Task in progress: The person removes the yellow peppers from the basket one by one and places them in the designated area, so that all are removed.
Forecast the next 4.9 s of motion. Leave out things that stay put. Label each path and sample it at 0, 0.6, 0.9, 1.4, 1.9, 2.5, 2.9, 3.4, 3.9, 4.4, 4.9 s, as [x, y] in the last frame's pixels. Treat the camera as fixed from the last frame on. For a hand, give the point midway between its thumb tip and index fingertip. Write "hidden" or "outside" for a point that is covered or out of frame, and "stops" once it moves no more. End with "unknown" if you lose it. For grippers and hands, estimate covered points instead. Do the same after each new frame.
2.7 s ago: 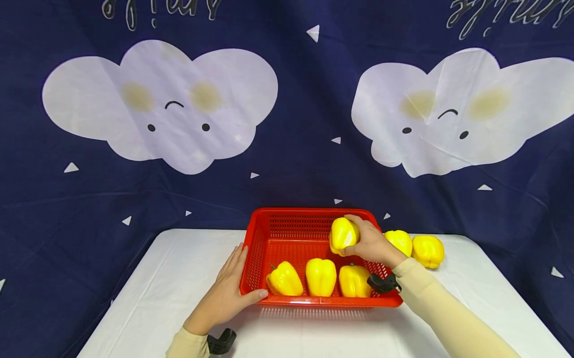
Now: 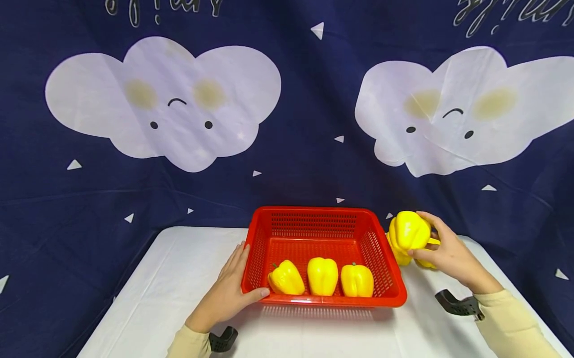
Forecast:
yellow bell pepper: [410, 233] [430, 234] [435, 237] [446, 239] [455, 239] [462, 241] [466, 245] [467, 249] [465, 254] stops
right hand: [414, 232] [433, 234] [439, 236] [450, 239] [459, 239] [468, 242] [473, 244] [474, 248] [474, 253] stops

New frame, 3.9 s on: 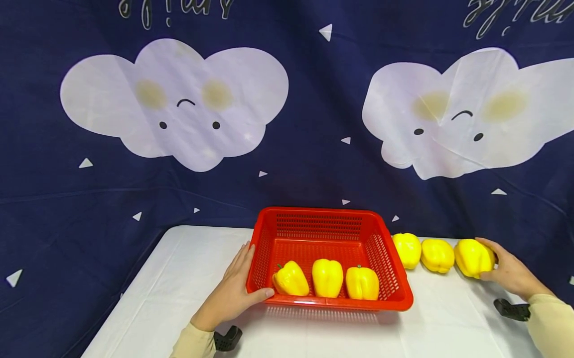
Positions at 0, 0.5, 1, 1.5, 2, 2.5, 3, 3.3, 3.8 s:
right hand: [482, 257] [481, 259] [484, 258] [487, 249] [465, 234] [428, 228] [394, 230] [376, 232] [345, 233]

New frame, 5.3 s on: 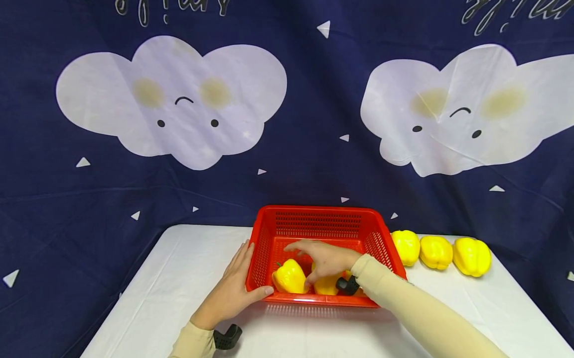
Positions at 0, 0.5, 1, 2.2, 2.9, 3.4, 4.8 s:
yellow bell pepper: [291, 277] [291, 277] [290, 278] [290, 264] [304, 253] [322, 246] [389, 267]
right hand: [293, 269] [293, 277] [293, 280] [294, 265] [308, 253] [326, 246] [393, 265]

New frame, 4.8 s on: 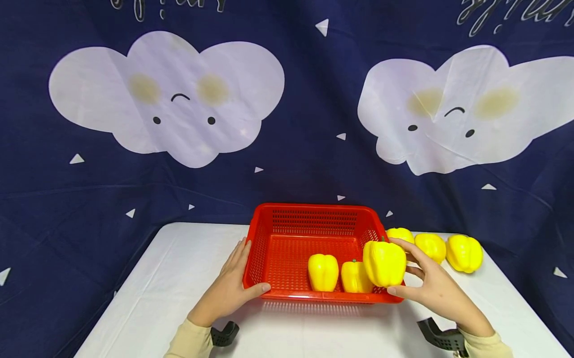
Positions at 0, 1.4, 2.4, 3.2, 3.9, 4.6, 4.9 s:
yellow bell pepper: [385, 264] [422, 262] [415, 276] [411, 282] stops
right hand: [389, 262] [428, 262] [420, 274] [414, 279] [414, 278] [414, 278] [418, 275]

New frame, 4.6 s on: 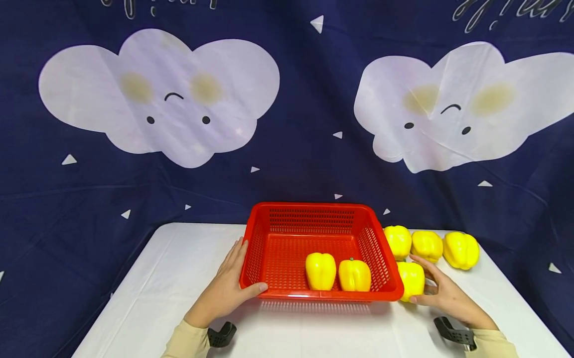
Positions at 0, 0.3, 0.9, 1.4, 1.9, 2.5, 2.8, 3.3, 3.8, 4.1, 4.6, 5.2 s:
right hand: [412, 276] [415, 272] [410, 256] [385, 243] [360, 235] [341, 234] [334, 238] [324, 257] [320, 270] [320, 275] [319, 273] [318, 269]

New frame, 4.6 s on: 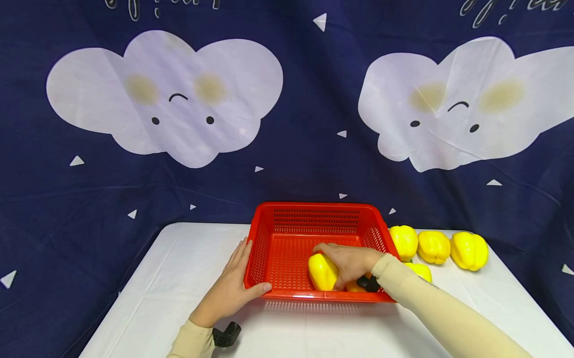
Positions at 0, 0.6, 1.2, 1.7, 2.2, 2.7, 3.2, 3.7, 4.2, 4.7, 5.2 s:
yellow bell pepper: [324, 271] [322, 268] [330, 258] [339, 257] [355, 255] [371, 255] [390, 258] [408, 260] [422, 265] [432, 268] [443, 272]
right hand: [324, 273] [322, 270] [330, 258] [340, 256] [356, 255] [373, 254] [392, 256] [412, 259] [425, 263] [438, 266] [449, 270]

